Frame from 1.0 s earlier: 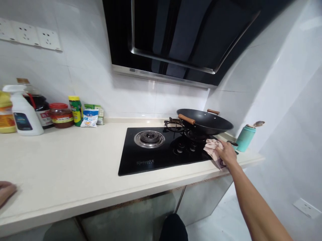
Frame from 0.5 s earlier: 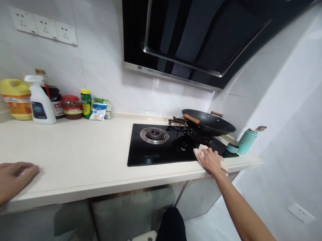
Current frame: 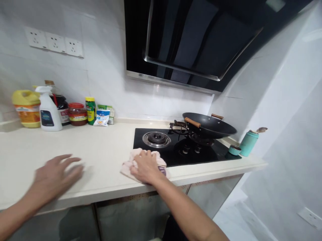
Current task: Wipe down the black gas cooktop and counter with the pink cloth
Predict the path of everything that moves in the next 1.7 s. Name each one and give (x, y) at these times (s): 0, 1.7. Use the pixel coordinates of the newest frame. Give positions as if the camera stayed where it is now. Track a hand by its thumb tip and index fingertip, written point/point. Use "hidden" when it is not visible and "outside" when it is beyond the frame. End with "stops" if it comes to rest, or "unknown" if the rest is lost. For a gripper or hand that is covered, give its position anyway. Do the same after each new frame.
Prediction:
left hand: (79, 164)/(77, 162) (140, 171)/(137, 156)

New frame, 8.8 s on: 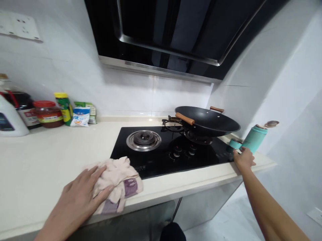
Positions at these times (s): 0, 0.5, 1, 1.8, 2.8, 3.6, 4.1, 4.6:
pink cloth with purple patch: hidden (109, 185) (119, 186) (166, 172) (127, 185) (128, 183) (150, 169) (56, 208)
right hand: (233, 150)/(239, 148) (108, 199)/(110, 174) (115, 202)/(124, 187) (168, 180)/(172, 178) (115, 202)/(124, 182) (137, 168)/(135, 166) (141, 164)/(147, 154) (19, 224)/(32, 193)

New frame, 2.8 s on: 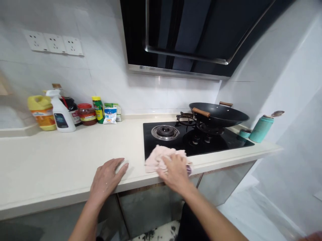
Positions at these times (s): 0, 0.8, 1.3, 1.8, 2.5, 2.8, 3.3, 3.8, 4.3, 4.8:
pink cloth with purple patch: (164, 160) (167, 157) (175, 152) (121, 173) (157, 171) (199, 160) (210, 161) (119, 185) (30, 207) (99, 188)
left hand: (125, 164)/(123, 161) (118, 164)/(118, 161) (117, 165)/(118, 160) (109, 166)/(111, 159) (161, 188)/(157, 166) (202, 175)/(201, 158) (211, 168)/(208, 162) (120, 202)/(116, 182) (23, 231)/(26, 204) (96, 205)/(95, 187)
right hand: (159, 170)/(161, 158) (173, 145)/(168, 146) (169, 147)/(171, 141) (105, 180)/(103, 164) (160, 186)/(153, 171) (204, 174)/(199, 164) (209, 171)/(208, 160) (126, 200)/(116, 185) (39, 224)/(23, 203) (104, 198)/(98, 189)

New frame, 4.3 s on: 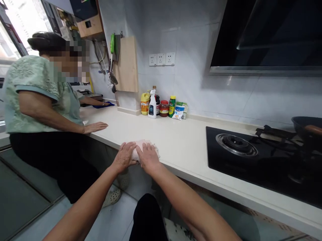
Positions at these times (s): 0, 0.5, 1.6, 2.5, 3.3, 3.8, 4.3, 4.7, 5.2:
pink cloth with purple patch: (139, 151) (170, 161) outside outside (251, 199) outside (265, 172) (262, 152) (243, 136)
left hand: (135, 161)/(137, 148) (166, 171)/(167, 159) outside unknown
right hand: (141, 162)/(138, 147) (173, 170)/(170, 161) outside outside (251, 200)/(258, 198) outside (265, 172)/(261, 166) (258, 149)/(259, 151) (233, 133)/(236, 133)

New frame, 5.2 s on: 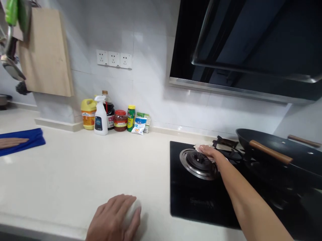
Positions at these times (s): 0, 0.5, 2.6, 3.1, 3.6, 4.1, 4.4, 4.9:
pink cloth with purple patch: (205, 151) (178, 146) (197, 147) (177, 153) (192, 201) (201, 190) (213, 195) (195, 185)
left hand: (137, 211)/(136, 201) (134, 208)/(134, 201) (112, 194)/(111, 190) (110, 192)/(111, 190) (108, 194)/(110, 189) (108, 194)/(111, 189) stops
right hand: (197, 149)/(199, 148) (173, 146)/(172, 144) (186, 146)/(187, 143) (171, 157)/(168, 153) (189, 225)/(183, 214) (207, 178)/(203, 174) (234, 180)/(230, 170) (178, 189)/(182, 171)

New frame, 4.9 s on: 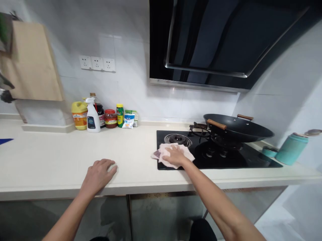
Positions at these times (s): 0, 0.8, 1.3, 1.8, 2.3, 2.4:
pink cloth with purple patch: (174, 155) (194, 156) (198, 144) (180, 161) (160, 167) (173, 165)
right hand: (162, 158)/(166, 148) (190, 153)/(189, 150) (191, 140)/(192, 138) (173, 161)/(173, 156) (156, 173)/(155, 164) (170, 171)/(169, 162)

